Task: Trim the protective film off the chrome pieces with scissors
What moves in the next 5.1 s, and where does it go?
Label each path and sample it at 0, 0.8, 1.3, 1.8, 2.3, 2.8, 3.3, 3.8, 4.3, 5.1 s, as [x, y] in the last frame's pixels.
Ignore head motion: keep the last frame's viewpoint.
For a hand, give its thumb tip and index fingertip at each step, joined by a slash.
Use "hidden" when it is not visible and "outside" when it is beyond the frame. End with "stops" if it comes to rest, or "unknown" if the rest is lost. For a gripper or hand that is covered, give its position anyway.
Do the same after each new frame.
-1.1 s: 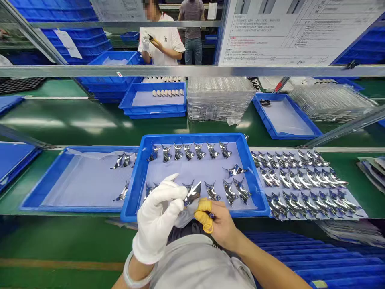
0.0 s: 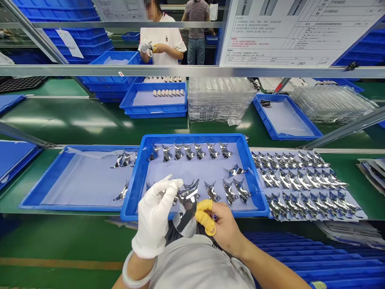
chrome piece: [187, 207] [217, 169] [155, 171] [159, 168] stops
chrome piece: [234, 170] [234, 170] [234, 170] [228, 167] [184, 180] [136, 199] [108, 206] [85, 226] [107, 192] [103, 193]
left hand: [173, 186]/[175, 184] [175, 196]/[177, 192] [163, 210]/[167, 209] unknown
right hand: [195, 211]/[197, 222] [214, 169]/[217, 174] [153, 176]/[153, 172] [219, 168]/[223, 164] [193, 176]/[197, 186] [148, 211]/[148, 212] [138, 208]/[137, 219] [117, 217]/[122, 227] [138, 203]/[129, 206] [130, 206]/[124, 210]

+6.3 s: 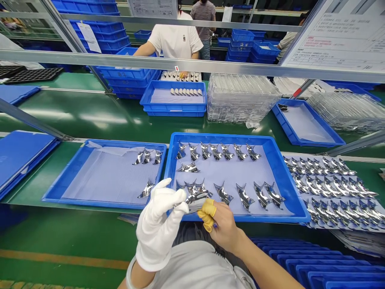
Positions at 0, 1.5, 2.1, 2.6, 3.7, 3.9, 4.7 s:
chrome piece: [196, 204] [224, 193] [281, 235] [282, 220] [300, 231] [288, 227] [309, 230]
left hand: [180, 204]/[184, 196] [219, 206]/[200, 173] [235, 195]/[231, 192] [233, 187]/[226, 183] unknown
right hand: [205, 212]/[197, 217] [222, 203]/[228, 213] [256, 211]/[249, 218] [272, 212]/[262, 221] [259, 204]/[263, 216] [266, 221]/[267, 225] [268, 224]/[268, 234]

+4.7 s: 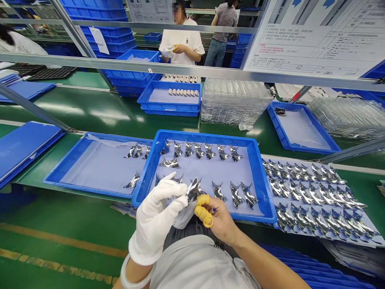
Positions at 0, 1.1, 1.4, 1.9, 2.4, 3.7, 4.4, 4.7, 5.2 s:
chrome piece: [188, 201] [192, 175] [185, 165] [190, 165] stops
chrome piece: [158, 182] [158, 182] [158, 182] [155, 189] [173, 192] [179, 189] [190, 187] [186, 194] [186, 194]
left hand: [180, 199]/[182, 192] [139, 176]/[142, 173] [143, 173]/[146, 170] [167, 172]/[164, 169] [167, 177]/[168, 175] [179, 188]/[174, 176] [176, 195]/[182, 187] [170, 184]/[171, 179] [173, 177]/[172, 174]
right hand: [194, 206]/[200, 217] [198, 180]/[196, 181] [188, 174]/[189, 170] [200, 187]/[194, 188] [186, 191]/[182, 198] [196, 210]/[187, 204] [194, 195]/[191, 202] [193, 203]/[192, 211] [192, 197]/[196, 208]

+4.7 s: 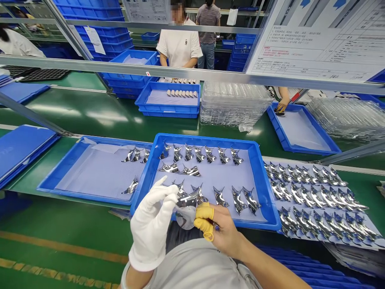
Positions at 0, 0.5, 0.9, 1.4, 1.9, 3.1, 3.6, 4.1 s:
chrome piece: [188, 208] [189, 206] [191, 209] [190, 207] [194, 202] [196, 216] [193, 222] [203, 216]
left hand: [171, 198]/[172, 193] [173, 189]/[173, 186] [178, 181]/[176, 183] [181, 181]/[178, 180] [191, 193]/[182, 174] [189, 185]/[188, 184] [199, 193]/[199, 197] [188, 181]/[188, 181]
right hand: [197, 219]/[195, 228] [195, 213]/[199, 224] [200, 205]/[202, 212] [200, 202]/[201, 208] [200, 200]/[201, 204] [195, 208]/[203, 214] [193, 198]/[198, 210] [195, 214]/[203, 221]

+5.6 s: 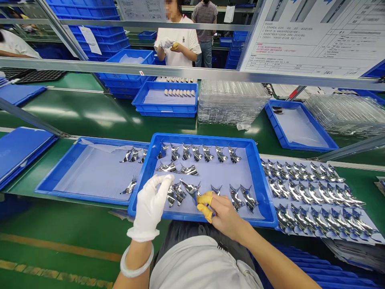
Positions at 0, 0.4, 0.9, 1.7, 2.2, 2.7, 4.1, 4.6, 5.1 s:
chrome piece: [191, 191] [210, 173] [214, 175] stops
chrome piece: [171, 195] [171, 195] [171, 195] [181, 207] [180, 211] [183, 213] [181, 215] [182, 213] [185, 210]
left hand: [168, 179]/[170, 178] [161, 177]/[160, 178] [166, 185]/[162, 184] [166, 190]/[170, 181] [173, 198]/[171, 187] [167, 202]/[167, 193] [169, 190]/[169, 188] [175, 185]/[172, 184] [182, 186]/[174, 182]
right hand: [200, 203]/[196, 204] [212, 181]/[213, 178] [206, 196]/[198, 195] [185, 209]/[192, 212] [188, 223]/[186, 231] [193, 221]/[191, 226] [189, 218]/[195, 225] [190, 209]/[195, 213] [194, 205]/[198, 209]

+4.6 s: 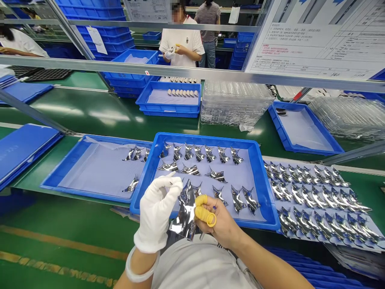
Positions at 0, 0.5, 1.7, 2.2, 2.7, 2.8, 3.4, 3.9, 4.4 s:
chrome piece: [186, 211] [187, 208] [188, 212] [186, 217] [192, 218] [192, 217] [193, 210] [192, 214] [189, 205]
left hand: [178, 183]/[175, 183] [185, 185]/[177, 181] [189, 184]/[189, 183] [200, 188]/[200, 196] unknown
right hand: [193, 208]/[198, 212] [197, 204]/[201, 208] [193, 206]/[201, 216] [192, 200]/[198, 216] [197, 222]/[207, 231] [201, 222]/[209, 231] [198, 218]/[209, 233] [203, 227]/[196, 237] [201, 221]/[195, 226]

